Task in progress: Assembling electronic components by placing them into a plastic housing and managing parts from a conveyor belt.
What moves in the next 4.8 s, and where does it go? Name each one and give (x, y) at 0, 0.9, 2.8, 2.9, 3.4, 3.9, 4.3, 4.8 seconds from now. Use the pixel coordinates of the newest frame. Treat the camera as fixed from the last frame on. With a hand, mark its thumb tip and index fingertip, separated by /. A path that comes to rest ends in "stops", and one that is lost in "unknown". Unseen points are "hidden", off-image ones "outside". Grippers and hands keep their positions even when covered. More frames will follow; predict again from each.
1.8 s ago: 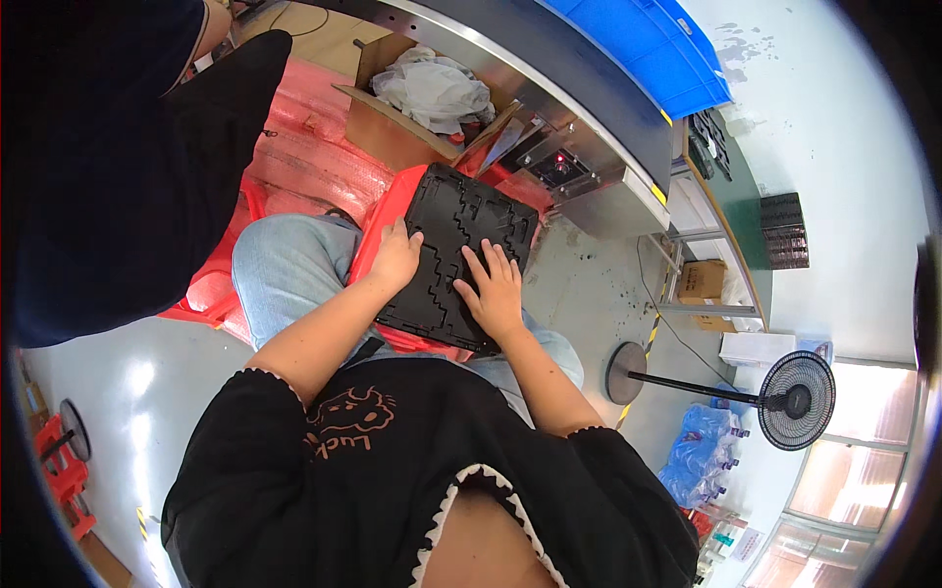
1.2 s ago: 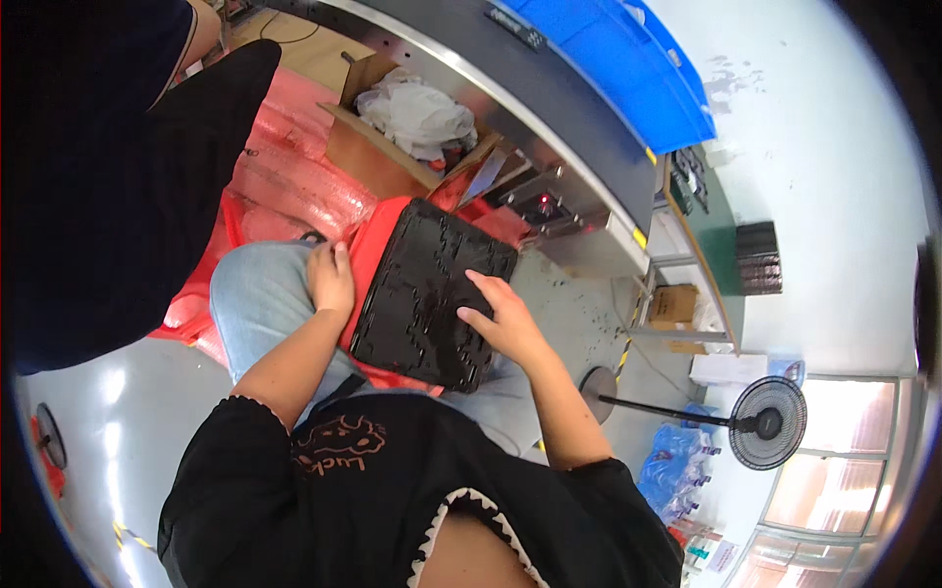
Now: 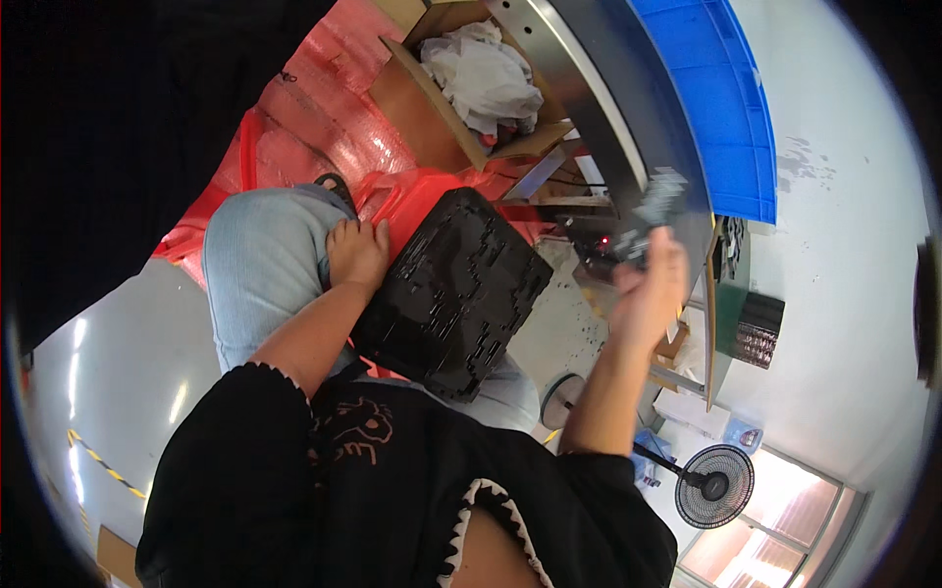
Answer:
black phone battery: (648, 216) (462, 251) stops
black phone battery: hidden hidden (625, 1) (625, 1) (625, 1) (625, 1) (692, 166) (680, 52)
left hand: (381, 226)/(365, 229) (386, 223)/(366, 225) (423, 266)/(404, 242) (426, 269)/(408, 244) (398, 226)/(387, 228) (376, 229)/(359, 236) (368, 234)/(354, 242) (370, 233)/(358, 242)
right hand: (658, 226)/(644, 236) (439, 305)/(450, 278) (507, 290)/(538, 281) (518, 294)/(544, 291) (559, 278)/(573, 263) (709, 155)/(727, 137) (691, 196)/(699, 172) (684, 90)/(706, 79)

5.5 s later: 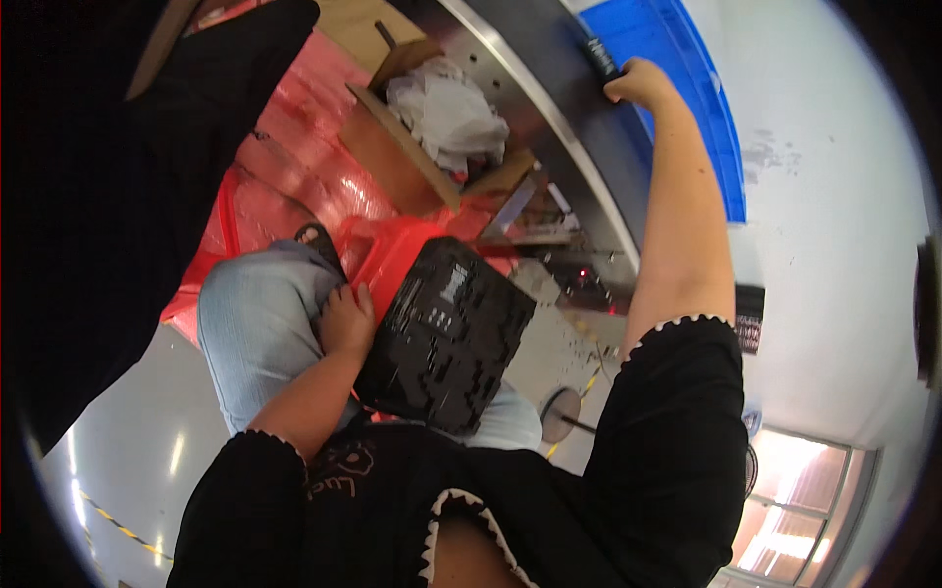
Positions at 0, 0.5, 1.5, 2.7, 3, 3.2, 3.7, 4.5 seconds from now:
black phone battery: (603, 60) (563, 260) (395, 364) (415, 364) stops
black phone battery: (601, 63) (557, 272) (493, 317) stops
black phone battery: hidden hidden hidden hidden hidden (643, 131) (654, 167) (447, 376)
left hand: (363, 289)/(349, 297) (360, 280)/(345, 288) (364, 275)/(346, 283) (411, 351)/(414, 304) (407, 343)/(402, 297) (405, 345)/(398, 297) (405, 352)/(398, 302) (407, 340)/(399, 292)
right hand: (613, 92)/(623, 83) (542, 295)/(569, 257) (397, 396)/(421, 373) (473, 312)/(493, 286) (574, 291)/(593, 272) (670, 209)/(688, 198) (658, 189)/(673, 181) (451, 395)/(458, 409)

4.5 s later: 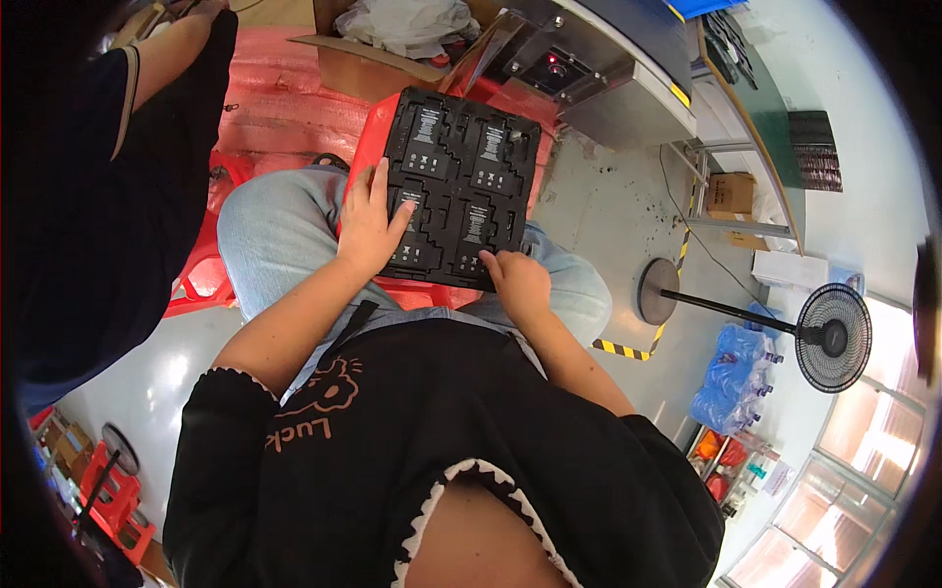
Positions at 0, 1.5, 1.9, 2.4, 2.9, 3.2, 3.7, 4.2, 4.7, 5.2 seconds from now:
left hand: (408, 204)/(381, 159) (389, 205)/(369, 185) (389, 210)/(368, 188) (390, 211)/(370, 188) (397, 216)/(380, 191) (439, 213)/(431, 167) (446, 223)/(439, 179) (444, 215)/(434, 173) (311, 164)/(287, 163) (305, 168)/(284, 172)
right hand: (484, 257)/(501, 275) (516, 189)/(518, 220) (516, 188)/(520, 206) (505, 225)/(507, 216) (506, 230)/(508, 232) (493, 201)/(527, 181) (463, 216)/(490, 186) (466, 217)/(491, 186) outside outside

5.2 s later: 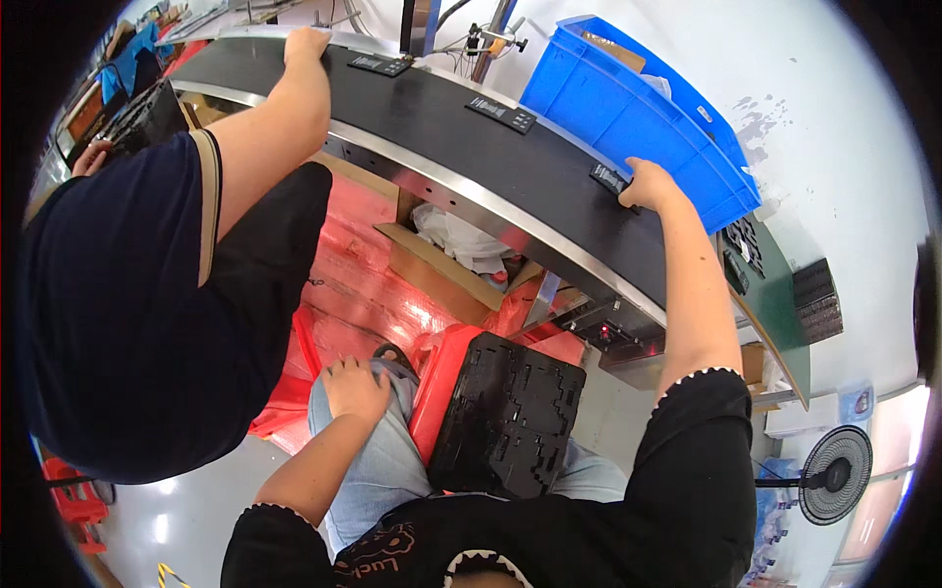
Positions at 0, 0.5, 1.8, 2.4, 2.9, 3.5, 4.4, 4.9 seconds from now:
black phone battery: (614, 182) (548, 134) (460, 68) (534, 120) (502, 376) (552, 381) (520, 454) (525, 452)
black phone battery: (500, 113) (550, 139) (469, 70) (547, 117) (505, 370) (551, 378) (465, 439) (465, 439)
black phone battery: (380, 63) (380, 63) (465, 72) (540, 121) (503, 375) (551, 382) stops
black phone battery: hidden (337, 53) (337, 53) (531, 126) (500, 380) (496, 379) (494, 368) (494, 368)
left hand: (383, 375)/(362, 369) (382, 373)/(364, 369) (387, 374)/(370, 370) (390, 370)/(375, 366) (398, 378)/(385, 361) (493, 403)/(515, 350) (479, 415)/(486, 402) (479, 451)/(485, 419)
right hand: (626, 197)/(628, 167) (572, 147)/(580, 124) (475, 91)/(496, 74) (544, 150)/(569, 131) (502, 393)/(528, 385) (537, 395)/(565, 394) (509, 493)/(528, 472) (529, 442)/(542, 414)

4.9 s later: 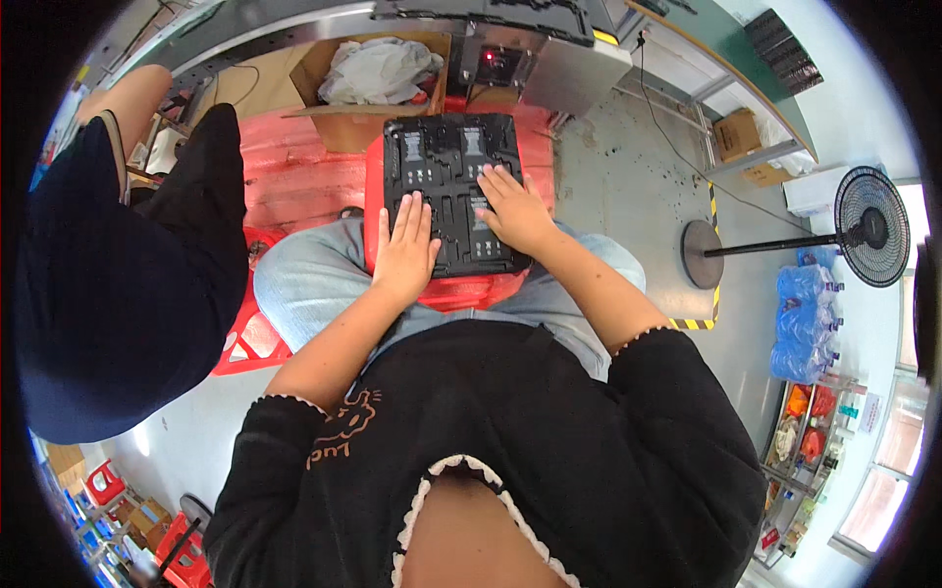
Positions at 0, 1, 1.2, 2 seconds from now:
black molded plastic tray: (493, 13) (436, 200) (449, 197) (441, 129)
left hand: (435, 244)/(423, 208) (389, 192)/(365, 188) (402, 188)/(373, 176) (382, 2)/outside
right hand: (483, 213)/(480, 178) (410, 256)/(403, 222) (446, 235)/(449, 198) outside

